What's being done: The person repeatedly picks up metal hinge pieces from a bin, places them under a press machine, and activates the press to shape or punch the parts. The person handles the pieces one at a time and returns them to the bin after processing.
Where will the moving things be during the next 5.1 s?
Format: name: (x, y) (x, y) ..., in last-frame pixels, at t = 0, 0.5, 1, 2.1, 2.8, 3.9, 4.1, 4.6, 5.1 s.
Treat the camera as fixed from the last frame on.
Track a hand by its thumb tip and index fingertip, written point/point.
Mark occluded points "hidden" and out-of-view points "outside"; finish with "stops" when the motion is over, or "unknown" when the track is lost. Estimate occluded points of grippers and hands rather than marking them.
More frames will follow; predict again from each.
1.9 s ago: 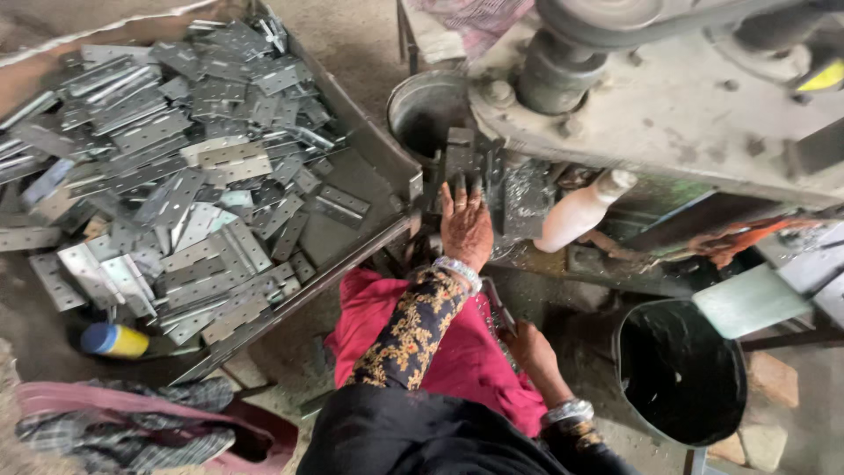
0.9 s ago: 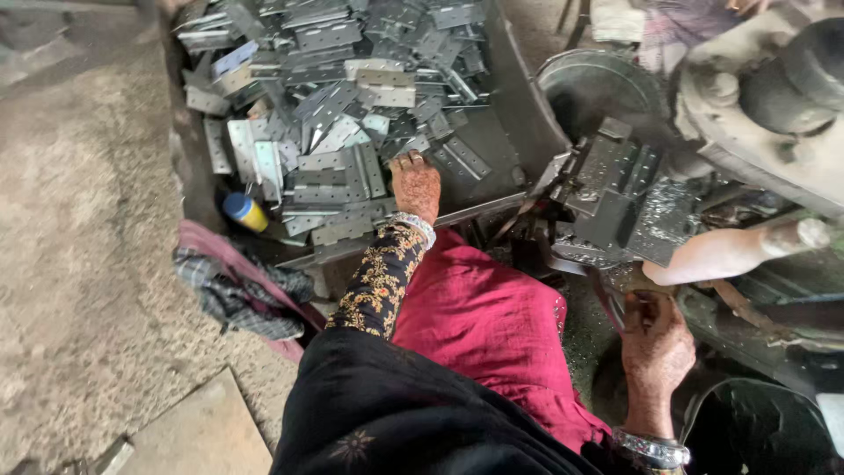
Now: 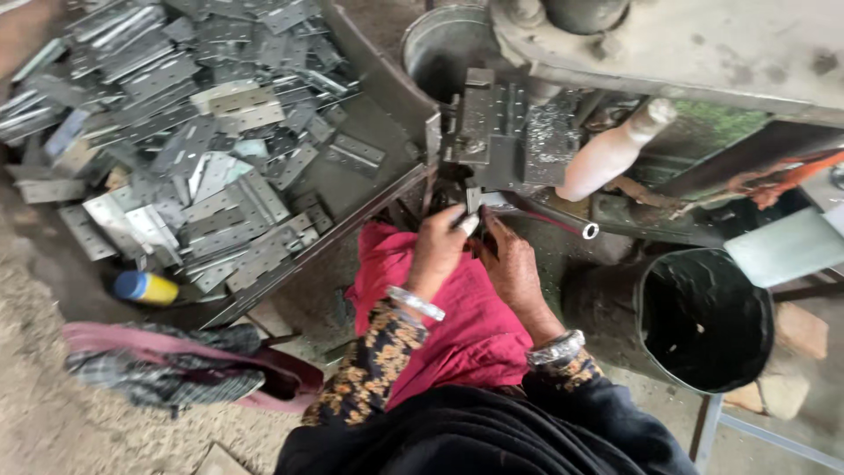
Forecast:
steel hinge with holes: (473, 202) (492, 213) (496, 168) (505, 128) (504, 118) (506, 184) (525, 130) (504, 147) (503, 140)
dark red metal machine lever: (546, 215) (546, 215) (543, 213) (518, 250) (518, 266) (521, 232) (529, 232) (524, 230) (524, 248)
left hand: (474, 220)/(467, 208) (494, 212)/(480, 202) (481, 185)/(479, 172) (510, 167)/(498, 145) (498, 160)/(494, 142) (488, 194)/(491, 185) (527, 169)/(530, 154) (517, 177)/(493, 153) (512, 176)/(497, 156)
right hand: (473, 240)/(484, 201) (495, 227)/(495, 216) (510, 207)/(541, 168) (519, 270)/(541, 273) (516, 277)/(532, 284) (533, 234)/(542, 215) (533, 235)/(542, 220) (525, 234)/(543, 214) (526, 263)/(544, 262)

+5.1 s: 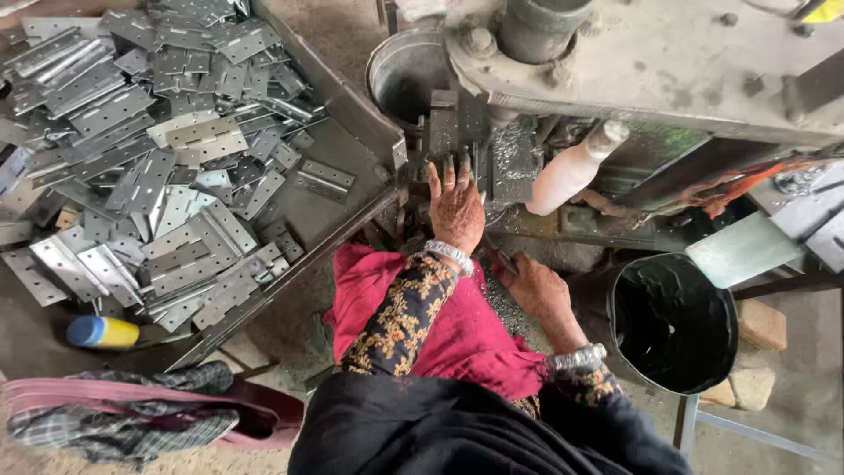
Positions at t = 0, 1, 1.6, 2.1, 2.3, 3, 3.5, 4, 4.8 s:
steel hinge with holes: (472, 158) (471, 138) (476, 126) hidden hidden hidden hidden hidden hidden
steel hinge with holes: (323, 181) (323, 181) (323, 181) (323, 181) (320, 170) (332, 185) (443, 187) (468, 151) (472, 138)
dark red metal machine lever: (500, 261) (499, 280) (506, 271) (520, 246) (522, 247) (505, 244) (492, 243) (497, 253) (496, 275)
left hand: (483, 193)/(467, 174) (480, 175)/(470, 160) (482, 167)/(472, 143) (379, 175)/(379, 168) (349, 174)/(349, 156) (333, 189)/(322, 174) (431, 190)/(440, 178) (487, 192)/(462, 167) (478, 179)/(467, 162)
right hand: (503, 276)/(521, 274) (497, 291)/(515, 283) (505, 292)/(518, 287) (540, 220)/(550, 211) (539, 228)/(550, 222) (515, 228)/(529, 217) (507, 238)/(518, 227) (502, 266)/(519, 243) (493, 290)/(515, 287)

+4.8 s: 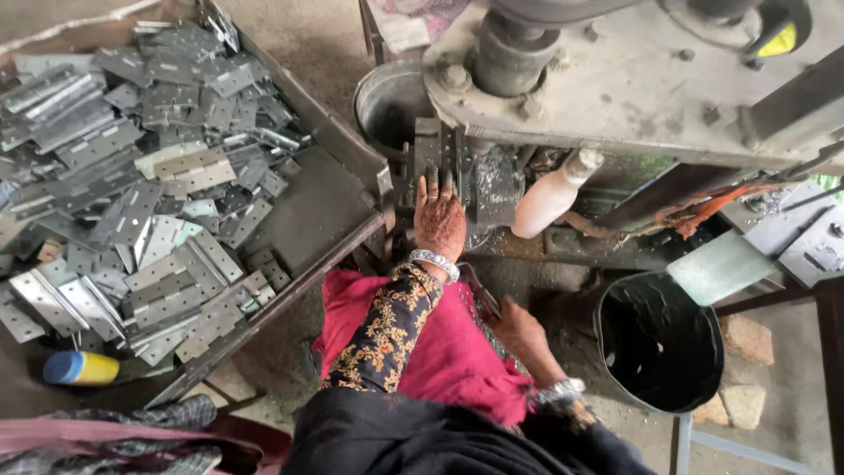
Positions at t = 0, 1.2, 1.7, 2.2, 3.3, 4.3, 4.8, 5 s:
steel hinge with holes: (456, 165) (457, 151) (465, 196) (453, 191) (457, 169) (461, 151) hidden hidden
dark red metal machine lever: (485, 298) (483, 299) (481, 270) (488, 280) (488, 298) (495, 277) (495, 285) (503, 270)
left hand: (463, 204)/(453, 188) (459, 183)/(453, 170) (466, 206)/(460, 190) (469, 228)/(450, 210) (464, 206)/(456, 192) (467, 183)/(459, 162) (463, 213)/(451, 196) (347, 222)/(336, 209)
right hand: (483, 313)/(504, 309) (477, 315)/(496, 306) (493, 273)/(503, 248) (485, 289)/(502, 266) (485, 311)/(502, 305) (490, 290)/(508, 280) (510, 288)/(520, 269) (519, 250)/(529, 233)

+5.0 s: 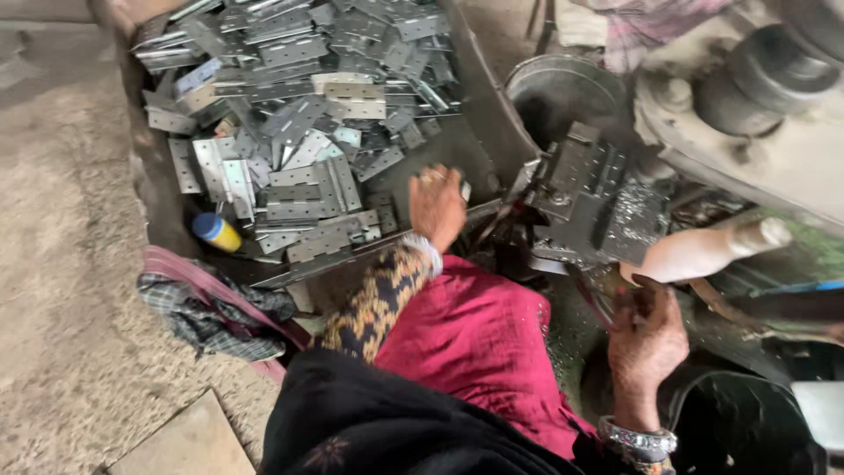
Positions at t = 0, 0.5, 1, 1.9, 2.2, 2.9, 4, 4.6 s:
steel hinge with holes: hidden (383, 143) (384, 145) (363, 138) (417, 181) (429, 188) (584, 186) (583, 180)
dark red metal machine lever: (593, 301) (596, 292) (595, 289) (584, 287) (579, 285) (572, 297) (551, 324) (553, 313)
left hand: (456, 191)/(451, 175) (408, 172)/(401, 166) (411, 173)/(407, 145) (377, 144)/(369, 129) (420, 189)/(419, 189) (422, 184)/(425, 176) (578, 226)/(566, 200) (571, 215)/(567, 205)
right hand: (621, 289)/(640, 276) (624, 284)/(642, 281) (617, 278)/(635, 284) (599, 283)/(615, 277) (597, 281)/(613, 281) (582, 305)/(592, 301) (543, 333)/(562, 338) (546, 329)/(565, 329)

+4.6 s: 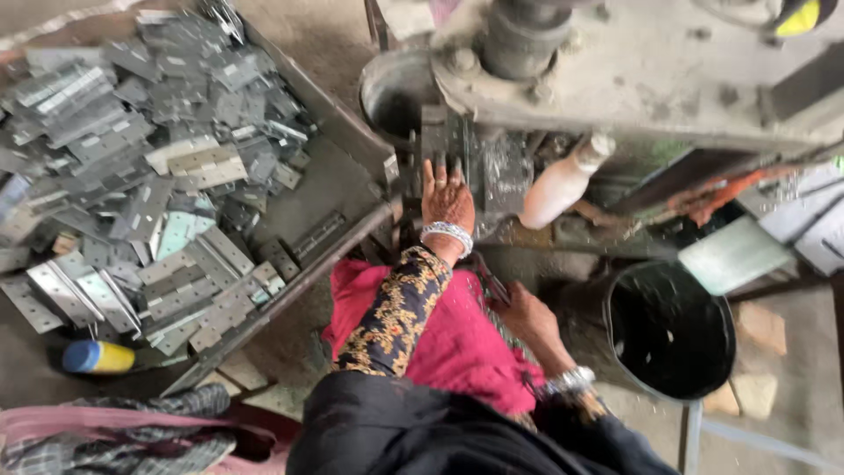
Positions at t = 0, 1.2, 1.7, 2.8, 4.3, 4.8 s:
steel hinge with holes: (463, 158) (467, 138) (480, 161) (469, 175) (465, 155) (470, 146)
dark red metal machine lever: (492, 284) (493, 286) (498, 266) (495, 274) stops
left hand: (466, 193)/(461, 185) (467, 169)/(463, 153) (483, 189)/(482, 167) (476, 206)/(456, 181) (464, 192)/(457, 172) (469, 174)/(459, 158)
right hand: (492, 302)/(508, 294) (489, 304)/(507, 300) (507, 250)/(529, 233) (495, 294)/(512, 286) (493, 297)/(510, 288) (499, 293)/(513, 283)

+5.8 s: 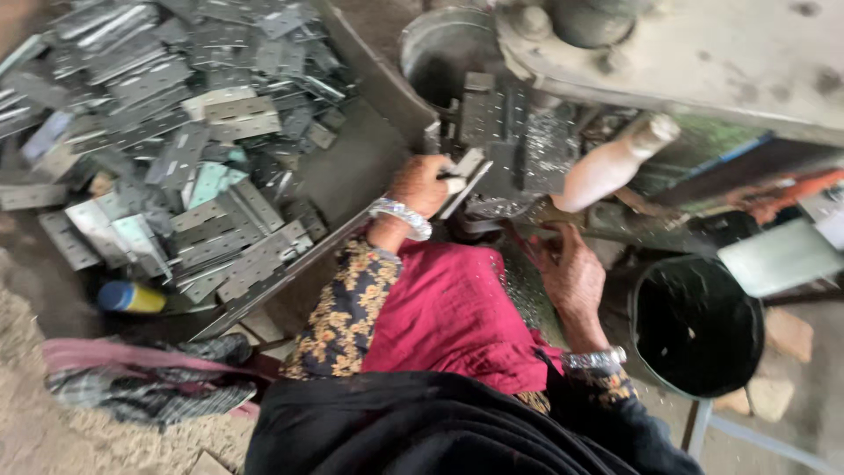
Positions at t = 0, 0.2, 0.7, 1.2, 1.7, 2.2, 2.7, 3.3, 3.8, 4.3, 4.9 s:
steel hinge with holes: (464, 182) (507, 167) (500, 154) (501, 143) (504, 131) (502, 130) (502, 115) (501, 112) (494, 179) (501, 153) (502, 146)
dark red metal machine lever: (525, 247) (519, 242) (516, 246) (515, 274) (513, 273) (512, 271) (509, 262) (508, 261) (514, 239) (518, 243) (520, 255)
left hand: (457, 180)/(448, 169) (500, 166)/(495, 140) (503, 185)/(489, 178) (509, 173)/(492, 147) (505, 173)/(496, 156) (500, 164)/(493, 146) (498, 147)/(493, 127) (496, 144)/(492, 124) (486, 200)/(489, 182) (499, 173)/(490, 171) (507, 169)/(494, 140)
right hand: (535, 245)/(548, 228) (527, 243)/(544, 231) (525, 247)/(541, 237) (510, 281)/(524, 277) (509, 285)/(527, 280) (508, 286)/(527, 278) (508, 279)/(529, 272) (507, 273)/(524, 272) (517, 255)/(535, 246) (519, 264)/(540, 244) (518, 279)/(537, 276)

